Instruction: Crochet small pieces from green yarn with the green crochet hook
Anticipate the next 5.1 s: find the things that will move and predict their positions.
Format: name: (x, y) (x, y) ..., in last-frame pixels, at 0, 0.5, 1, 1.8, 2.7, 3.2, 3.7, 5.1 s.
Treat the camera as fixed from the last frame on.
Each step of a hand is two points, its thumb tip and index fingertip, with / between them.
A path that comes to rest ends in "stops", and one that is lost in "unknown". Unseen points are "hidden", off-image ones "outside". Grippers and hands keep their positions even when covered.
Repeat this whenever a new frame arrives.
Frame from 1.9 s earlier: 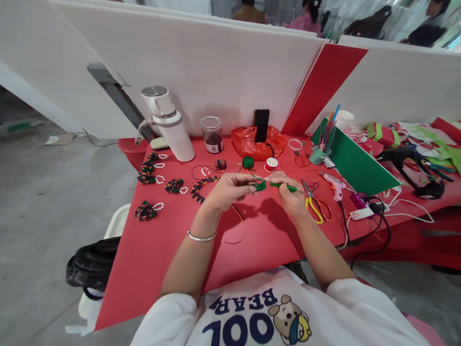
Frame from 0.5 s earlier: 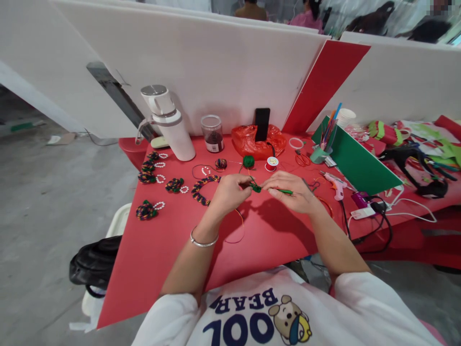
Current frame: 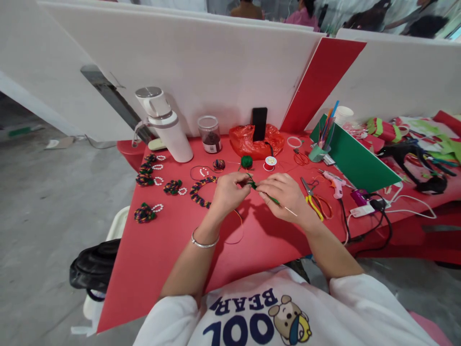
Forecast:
green crochet hook: (274, 200) (271, 205) (272, 203) (272, 205) (272, 205) (272, 203) (275, 199) (289, 193)
small green crocheted piece: (253, 185) (253, 183) (253, 181) (254, 182) (258, 180) (261, 180) (267, 178) (258, 186)
left hand: (247, 186)/(253, 185) (249, 181)/(253, 182) (246, 180)/(252, 182) (251, 182)/(256, 184) (256, 181)/(256, 176) (259, 182)/(258, 172) (260, 184)/(266, 178) (257, 185)/(257, 177)
right hand: (261, 194)/(256, 192) (260, 198)/(251, 192) (262, 197)/(254, 192) (261, 198)/(252, 192) (262, 198)/(255, 190) (263, 199)/(258, 192) (265, 195)/(260, 193) (281, 188)/(272, 188)

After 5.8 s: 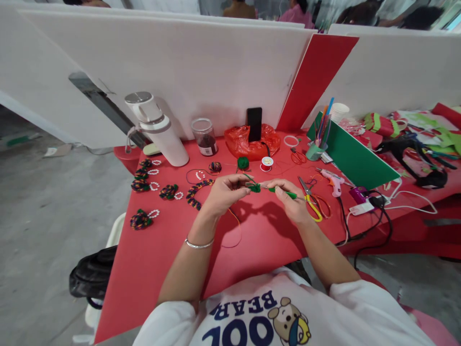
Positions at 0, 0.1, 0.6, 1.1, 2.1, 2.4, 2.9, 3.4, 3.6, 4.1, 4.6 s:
green crochet hook: (284, 193) (284, 193) (284, 193) (284, 193) (287, 193) (280, 203) (266, 210) (266, 209) (266, 209) (267, 208) (286, 195)
small green crocheted piece: (255, 188) (255, 188) (255, 189) (255, 191) (254, 193) (252, 188) (249, 184) (249, 185) (249, 185) (251, 190) (256, 199)
left hand: (253, 192)/(254, 181) (253, 191)/(254, 180) (254, 191)/(254, 181) (253, 192)/(254, 180) (252, 192)/(254, 183) (252, 188)/(253, 179) (253, 186)/(253, 177) (248, 187)/(253, 185) (249, 187)/(253, 190) (254, 189)/(253, 182) (256, 201)/(253, 195)
right hand: (275, 188)/(267, 188) (275, 188)/(267, 187) (276, 189)/(268, 188) (276, 189)/(269, 189) (274, 194)/(267, 196) (267, 200)/(259, 199) (257, 204)/(250, 196) (256, 203)/(249, 195) (256, 203)/(250, 194) (258, 203)/(251, 198) (277, 195)/(268, 198)

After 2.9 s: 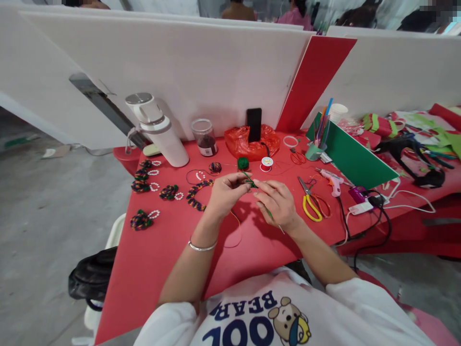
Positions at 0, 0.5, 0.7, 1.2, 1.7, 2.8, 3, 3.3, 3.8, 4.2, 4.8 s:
green crochet hook: (267, 210) (267, 209) (267, 209) (268, 208) (287, 195) (280, 200) (281, 201) (279, 203) (275, 205) (273, 207) (280, 204)
small green crocheted piece: (250, 184) (249, 185) (249, 185) (251, 190) (257, 199) (259, 194) (259, 196) (258, 191) (256, 189) (260, 187) (257, 193)
left hand: (254, 186)/(253, 177) (249, 187)/(254, 185) (249, 187)/(254, 190) (255, 189)/(253, 182) (256, 200)/(254, 195) (261, 195)/(262, 187) (262, 193)/(261, 188) (261, 189)/(258, 180) (258, 183)/(256, 180) (262, 187)/(257, 175) (256, 195)/(257, 183)
right hand: (258, 204)/(250, 196) (256, 203)/(249, 195) (256, 203)/(250, 194) (258, 203)/(251, 198) (277, 195)/(268, 197) (270, 199)/(261, 195) (270, 199)/(262, 196) (269, 200)/(261, 193) (265, 200)/(256, 193) (264, 202)/(259, 193) (270, 206)/(261, 197)

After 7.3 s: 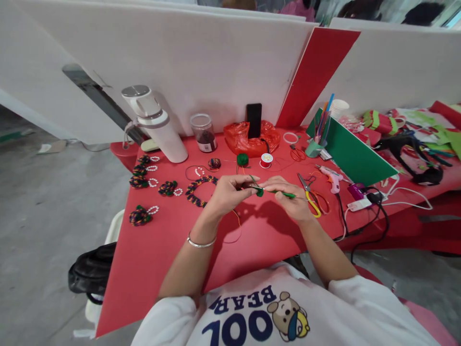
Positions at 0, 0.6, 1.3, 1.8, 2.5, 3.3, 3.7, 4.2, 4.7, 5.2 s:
green crochet hook: (284, 193) (288, 191) (285, 193) (275, 198) (286, 181) (277, 196) (289, 182) (289, 183) (280, 199) (269, 202)
small green crocheted piece: (259, 192) (258, 193) (256, 190) (257, 183) (262, 186) (261, 181) (262, 189) (259, 190) (255, 183) (257, 177)
left hand: (259, 192)/(261, 183) (252, 190)/(259, 190) (250, 188)/(256, 186) (254, 184)/(256, 174) (258, 190)/(256, 175) (260, 184)/(259, 170) (257, 191)/(260, 180) (252, 189)/(258, 181) (251, 184)/(256, 175) (258, 178)/(253, 169)
right hand: (275, 195)/(265, 191) (280, 194)/(270, 192) (275, 195)/(266, 193) (266, 195)/(259, 187) (285, 179)/(276, 178) (268, 195)/(262, 182) (288, 181)/(275, 182) (281, 186)/(270, 188) (267, 197)/(259, 191) (257, 198)/(254, 187)

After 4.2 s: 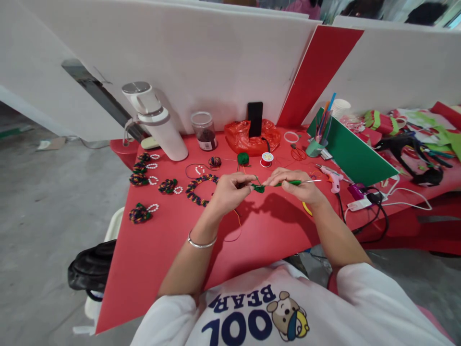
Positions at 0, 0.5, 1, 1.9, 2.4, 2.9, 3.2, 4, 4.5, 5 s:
green crochet hook: (289, 183) (280, 198) (270, 201) (280, 201) (290, 192) (285, 191) (286, 194) (286, 194) (284, 198) (278, 199)
small green crocheted piece: (259, 189) (255, 182) (257, 176) (253, 182) (255, 188) (257, 187) (259, 192) (259, 195) (259, 187) (261, 180)
left hand: (252, 188)/(258, 180) (251, 183)/(256, 174) (258, 177)/(253, 168) (252, 184)/(252, 179) (251, 188)/(253, 181) (258, 188)/(259, 178) (260, 192)/(259, 183) (262, 192)/(261, 188) (261, 186)/(260, 178) (260, 179)/(257, 170)
right hand: (281, 185)/(271, 187) (267, 196)/(259, 190) (257, 197)/(254, 186) (270, 204)/(260, 195) (283, 193)/(270, 193) (282, 191)/(269, 189) (278, 195)/(270, 189) (277, 193)/(270, 191) (269, 196)/(262, 190) (266, 193)/(262, 183)

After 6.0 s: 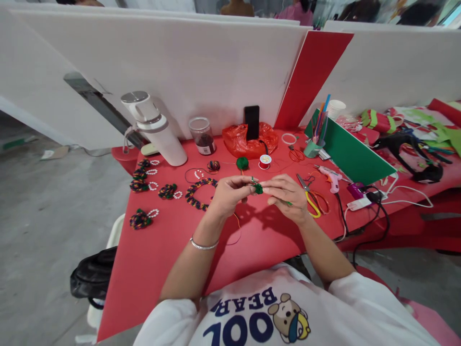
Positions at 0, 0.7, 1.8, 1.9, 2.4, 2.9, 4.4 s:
green crochet hook: (281, 200) (285, 201) (286, 202) (286, 202) (290, 197) (284, 204) (278, 188)
small green crocheted piece: (258, 188) (250, 192) (249, 193) (249, 193) (248, 195) (245, 192) (254, 184)
left hand: (256, 188)/(256, 181) (248, 192)/(254, 185) (254, 195)/(256, 185) (253, 196)/(255, 186) (251, 199)/(256, 191) (247, 196)/(253, 190) (256, 185)/(258, 183)
right hand: (267, 202)/(261, 193) (269, 206)/(262, 198) (270, 206)/(264, 198) (270, 207)/(264, 199) (274, 204)/(265, 199) (268, 210)/(263, 206) (266, 186)/(259, 181)

